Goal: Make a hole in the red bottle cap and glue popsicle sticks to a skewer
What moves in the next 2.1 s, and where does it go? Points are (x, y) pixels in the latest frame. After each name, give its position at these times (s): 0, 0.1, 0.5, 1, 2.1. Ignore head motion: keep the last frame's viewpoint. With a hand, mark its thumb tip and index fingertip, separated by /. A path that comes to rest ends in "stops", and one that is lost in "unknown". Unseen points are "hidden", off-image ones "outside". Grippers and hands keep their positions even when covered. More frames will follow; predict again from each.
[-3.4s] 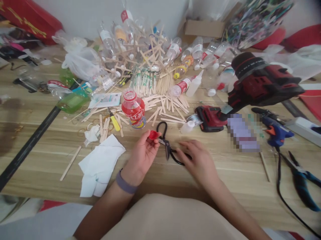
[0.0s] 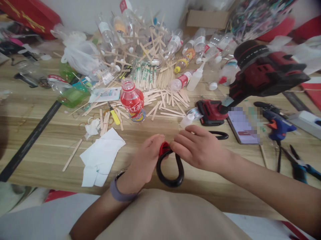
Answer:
black scissors: (173, 160) (172, 155) (169, 143) (169, 139) (166, 138)
right hand: (174, 143)/(175, 148) (175, 142)/(174, 148) (168, 150)/(164, 148) (166, 147)/(162, 147) (172, 139)/(169, 142)

